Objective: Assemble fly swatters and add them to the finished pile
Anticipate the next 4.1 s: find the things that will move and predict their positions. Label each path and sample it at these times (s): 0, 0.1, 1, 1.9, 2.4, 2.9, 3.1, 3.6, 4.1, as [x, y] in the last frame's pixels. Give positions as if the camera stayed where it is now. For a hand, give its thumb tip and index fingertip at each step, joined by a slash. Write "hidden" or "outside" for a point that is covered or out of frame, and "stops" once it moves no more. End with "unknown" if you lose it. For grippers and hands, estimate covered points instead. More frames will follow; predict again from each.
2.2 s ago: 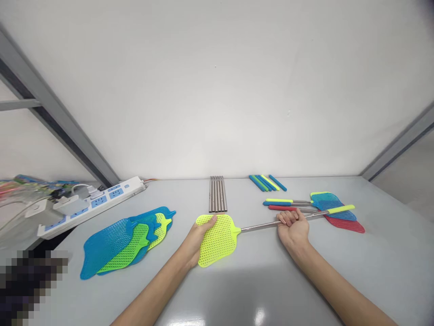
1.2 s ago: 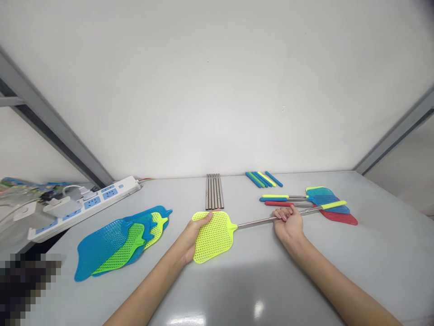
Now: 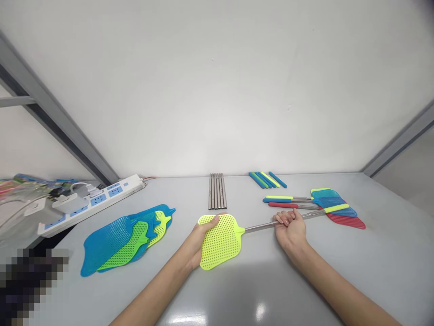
left hand: [220, 217]/[227, 215] [220, 217]/[227, 215] [218, 217]/[227, 210] [218, 218]/[228, 211] [211, 209]/[228, 211] [213, 213]/[225, 211] [213, 214]/[225, 211] [211, 212]/[224, 211] [211, 211]/[223, 209]

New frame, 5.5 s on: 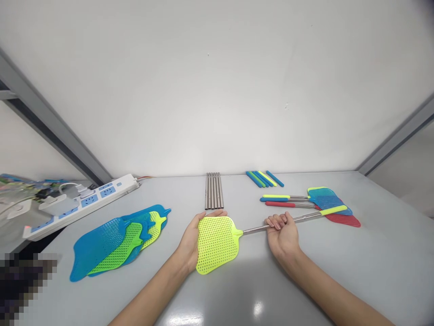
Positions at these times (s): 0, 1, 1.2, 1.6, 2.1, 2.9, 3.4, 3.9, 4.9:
neon yellow fly swatter with metal shaft: [239, 234] [243, 236] [244, 236] [245, 237] [247, 238] [251, 238] [249, 233] [247, 227] [246, 228]
left hand: [210, 213]/[223, 211] [213, 216]/[226, 213] [213, 217]/[227, 214] [213, 217]/[227, 215] [216, 219]/[229, 216] [218, 219]/[232, 218] [223, 222]/[229, 215] [220, 220]/[225, 214] [218, 218]/[225, 214]
right hand: [286, 211]/[286, 222] [282, 213]/[284, 225] [281, 213]/[284, 224] [280, 214]/[283, 226] [280, 216]/[281, 228] [276, 218]/[278, 230] [270, 212]/[276, 221] [283, 201]/[275, 204] [301, 197]/[296, 194]

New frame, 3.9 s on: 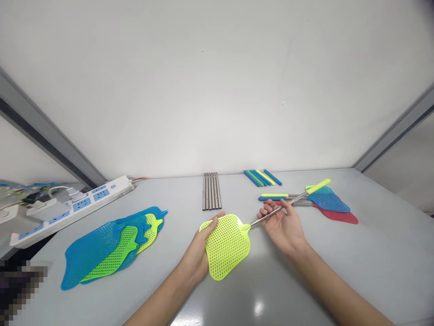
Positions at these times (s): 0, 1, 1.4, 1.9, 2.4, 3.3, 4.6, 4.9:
right hand: [281, 200]/[274, 203] [299, 195]/[295, 193] [311, 195]/[300, 189] [310, 194]/[313, 202] [308, 194]/[311, 205] [308, 195]/[310, 205] [302, 198]/[305, 210] [301, 198]/[304, 210]

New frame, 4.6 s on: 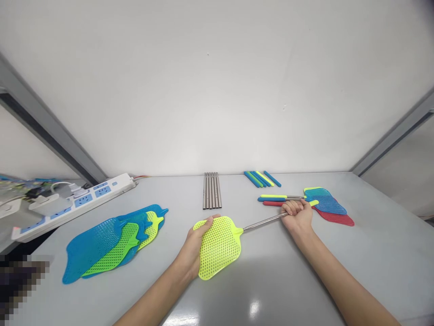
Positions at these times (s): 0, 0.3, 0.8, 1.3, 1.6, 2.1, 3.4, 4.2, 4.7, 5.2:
neon yellow fly swatter with metal shaft: [239, 232] [239, 231] [239, 232] [238, 232] [238, 232] [242, 230] [241, 206] [237, 220] stops
right hand: [300, 199]/[303, 211] [299, 199]/[302, 211] [298, 200]/[301, 212] [295, 202]/[299, 213] [295, 201]/[299, 213] [296, 197]/[301, 206] [307, 197]/[312, 203] [308, 198]/[311, 208] [304, 201]/[308, 211] [300, 202]/[304, 212]

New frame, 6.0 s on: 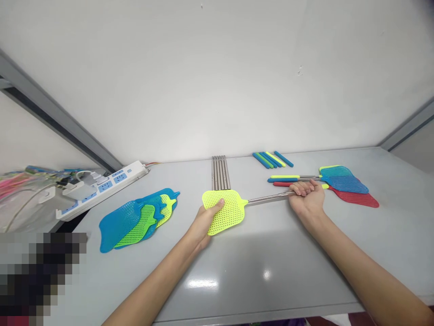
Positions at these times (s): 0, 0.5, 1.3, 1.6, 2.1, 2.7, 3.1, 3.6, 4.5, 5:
left hand: [225, 201]/[229, 198] [226, 201]/[229, 197] [228, 201]/[231, 199] [227, 199]/[231, 197] [227, 198]/[230, 197] [232, 198]/[234, 198] [232, 197]/[230, 200] [230, 198]/[233, 198] [222, 198]/[229, 198] [223, 200]/[228, 198]
right hand: [310, 181]/[313, 192] [309, 181]/[311, 193] [310, 180]/[314, 191] [307, 175]/[313, 185] [302, 176]/[309, 184] [321, 178]/[321, 184] [325, 178]/[319, 184] [323, 179]/[320, 185] [324, 178]/[334, 182] [320, 179]/[327, 187]

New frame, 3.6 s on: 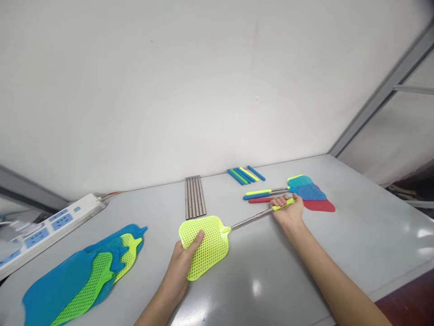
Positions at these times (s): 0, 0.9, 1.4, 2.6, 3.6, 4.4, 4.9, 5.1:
neon yellow fly swatter with metal shaft: [227, 230] [225, 228] [221, 230] [216, 230] [218, 227] [226, 234] stops
left hand: [205, 232]/[209, 228] [196, 234]/[205, 229] [197, 235]/[204, 228] [195, 233]/[201, 229] [195, 231]/[202, 229] [206, 237]/[207, 233] stops
right hand: [292, 194]/[290, 200] [292, 193]/[301, 196] [289, 195]/[296, 201] [285, 196]/[290, 205] [283, 192]/[284, 195] [287, 194]/[291, 203] [286, 195]/[290, 204] [285, 196]/[288, 205]

